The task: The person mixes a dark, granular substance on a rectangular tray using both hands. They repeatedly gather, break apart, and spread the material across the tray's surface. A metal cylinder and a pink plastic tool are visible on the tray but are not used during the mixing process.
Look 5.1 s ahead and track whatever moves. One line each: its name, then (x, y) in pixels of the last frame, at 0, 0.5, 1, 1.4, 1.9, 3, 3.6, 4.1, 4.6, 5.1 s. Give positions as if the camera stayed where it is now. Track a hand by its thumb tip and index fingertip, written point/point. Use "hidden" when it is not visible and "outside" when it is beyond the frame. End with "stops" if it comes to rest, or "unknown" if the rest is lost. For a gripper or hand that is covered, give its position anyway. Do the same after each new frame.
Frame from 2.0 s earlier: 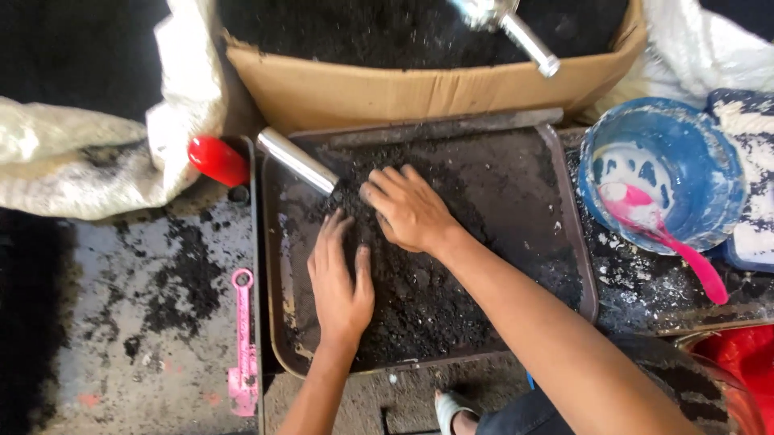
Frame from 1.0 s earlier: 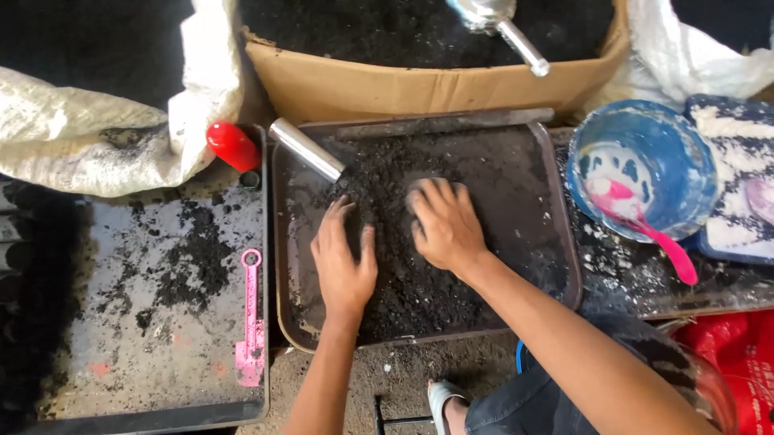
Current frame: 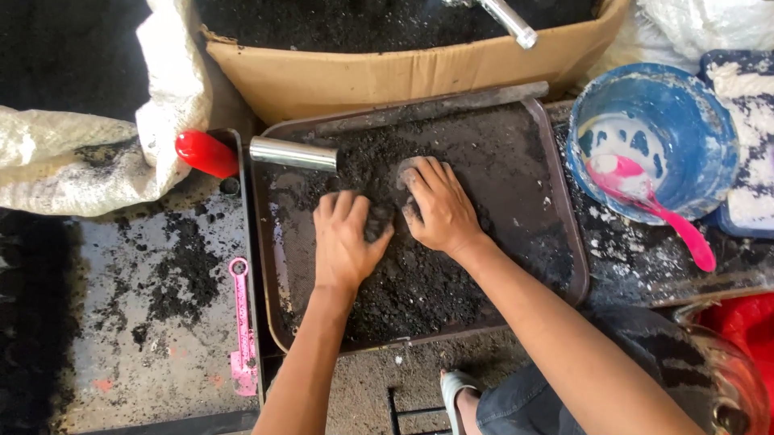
dark granular mixture: (393, 236) (396, 235) (392, 230) (389, 230) (391, 228) (389, 221) stops
left hand: (390, 231)/(369, 217) (392, 224)/(372, 222) (401, 337)/(372, 240) (353, 352)/(348, 247) (416, 319)/(388, 222) (462, 315)/(436, 241) (453, 302)/(453, 226) (460, 330)/(466, 246) (472, 311)/(455, 227) (485, 326)/(445, 233)
right hand: (410, 203)/(406, 180) (415, 200)/(409, 180) (413, 202)/(412, 186) (410, 201)/(409, 174) (411, 203)/(411, 182) (412, 196)/(413, 164) (414, 191)/(418, 161) (414, 194)/(416, 160) (411, 194)/(417, 162) (415, 188)/(416, 165)

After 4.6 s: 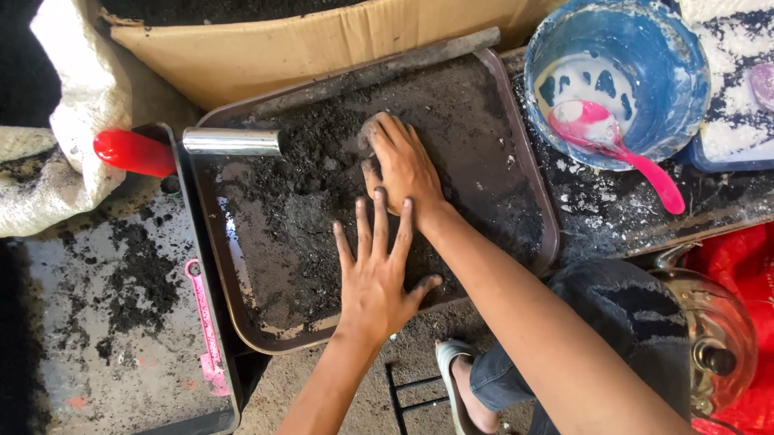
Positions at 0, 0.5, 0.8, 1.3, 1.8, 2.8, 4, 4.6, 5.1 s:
dark granular mixture: (342, 196) (343, 195) (342, 196) (341, 195) (342, 195) (345, 209) (357, 210) stops
left hand: (439, 284)/(409, 199) (452, 298)/(401, 206) (446, 281)/(403, 202) (454, 290)/(402, 200) (402, 273)/(406, 201) (319, 180)/(321, 171) (311, 183)/(319, 176) stops
right hand: (367, 169)/(368, 133) (370, 162)/(366, 136) (370, 160)/(367, 140) (366, 160)/(370, 125) (368, 160)/(373, 130) (349, 183)/(333, 156) (372, 172)/(372, 170) (379, 161)/(397, 178) (374, 186)/(371, 174)

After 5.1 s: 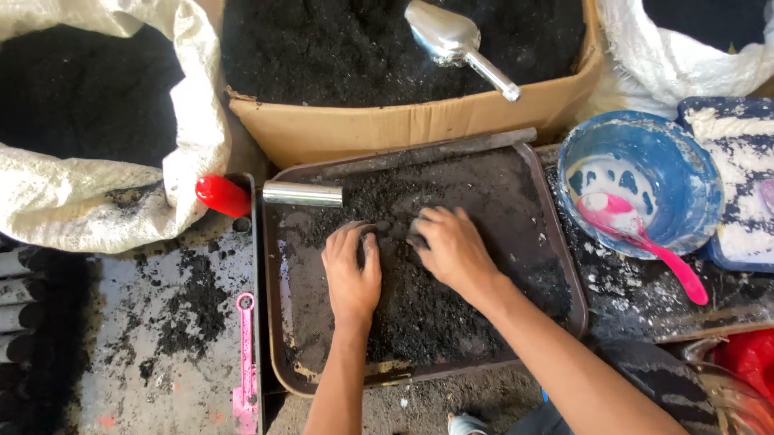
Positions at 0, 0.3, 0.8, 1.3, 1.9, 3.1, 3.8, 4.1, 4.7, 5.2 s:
dark granular mixture: (403, 266) (405, 267) (399, 266) (382, 272) (395, 275) (379, 285) (379, 282) (380, 285) (385, 280) (386, 280)
left hand: (367, 237)/(374, 231) (367, 239)/(372, 234) (361, 236)/(349, 216) (332, 235)/(311, 217) (361, 247)/(362, 218) (338, 244)/(341, 229) stops
right hand: (417, 248)/(415, 237) (428, 235)/(425, 226) (398, 212)/(399, 177) (337, 215)/(340, 203) (364, 297)/(374, 226) (363, 242)/(360, 221) (364, 227)/(359, 216) (379, 236)/(371, 227) (415, 257)/(403, 254) (400, 237)/(402, 245)

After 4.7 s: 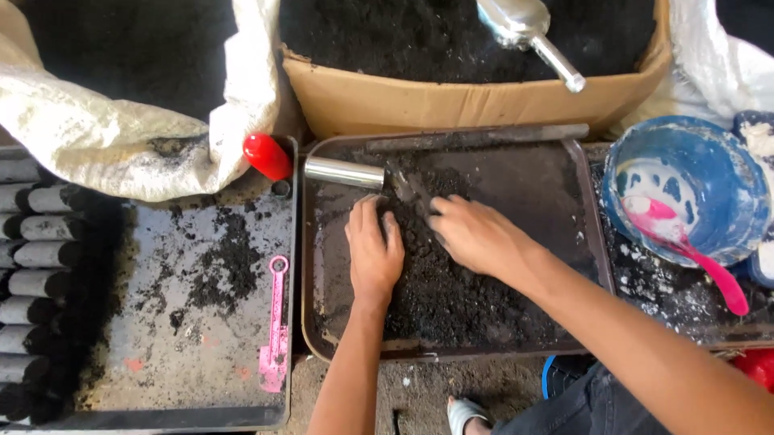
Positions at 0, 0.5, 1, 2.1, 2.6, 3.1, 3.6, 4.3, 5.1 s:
dark granular mixture: (423, 256) (424, 256) (431, 257) (431, 267) (427, 255) (424, 244) (438, 254) (431, 254) (435, 235)
left hand: (385, 215)/(386, 201) (385, 213)/(387, 201) (386, 214)/(388, 201) (389, 211)/(393, 189) (395, 213)/(406, 195) (400, 223)/(399, 198) (396, 219)/(398, 201) (396, 218)/(400, 203) (400, 211)/(405, 198)
right hand: (454, 238)/(440, 233) (441, 216)/(442, 224) (435, 198)/(436, 199) (431, 304)/(415, 223) (427, 252)/(415, 220) (429, 209)/(424, 187) (489, 296)/(466, 253) (440, 253)/(450, 247) (449, 289)/(447, 280)

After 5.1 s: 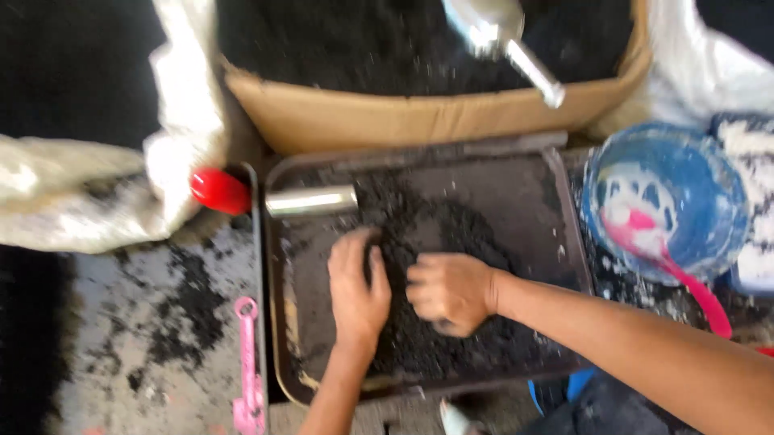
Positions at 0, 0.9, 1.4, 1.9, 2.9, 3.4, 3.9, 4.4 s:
dark granular mixture: (414, 268) (415, 274) (416, 273) (425, 268) (449, 284) (435, 286) (414, 273) (414, 274)
left hand: (374, 249)/(378, 234) (380, 254)/(387, 242) (405, 283)/(384, 241) (427, 288)/(416, 254) (410, 290)/(401, 241) (423, 269)/(417, 238) (403, 243)/(403, 263) (389, 242)/(394, 258)
right hand: (431, 322)/(429, 312) (416, 247)/(428, 242) (431, 227)/(438, 221) (461, 223)/(459, 236) (488, 235)/(492, 212) (435, 298)/(439, 241) (411, 277)/(414, 242) (400, 261)/(419, 263)

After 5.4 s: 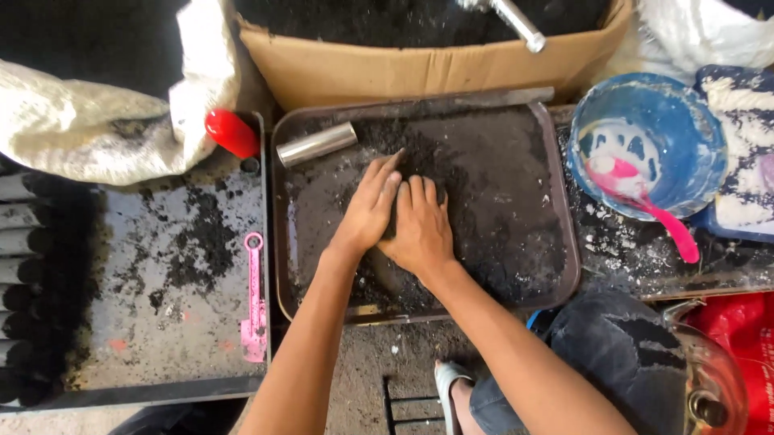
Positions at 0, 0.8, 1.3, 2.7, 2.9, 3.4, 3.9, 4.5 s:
left hand: (394, 174)/(403, 151) (391, 176)/(397, 151) (398, 247)/(389, 198) (389, 233)/(376, 198) stops
right hand: (381, 237)/(402, 188) (385, 209)/(389, 192) (432, 280)/(420, 253) (419, 249)/(411, 241) (409, 222)/(409, 225) (420, 281)/(422, 269) (423, 258)/(405, 241) (451, 296)/(443, 276)

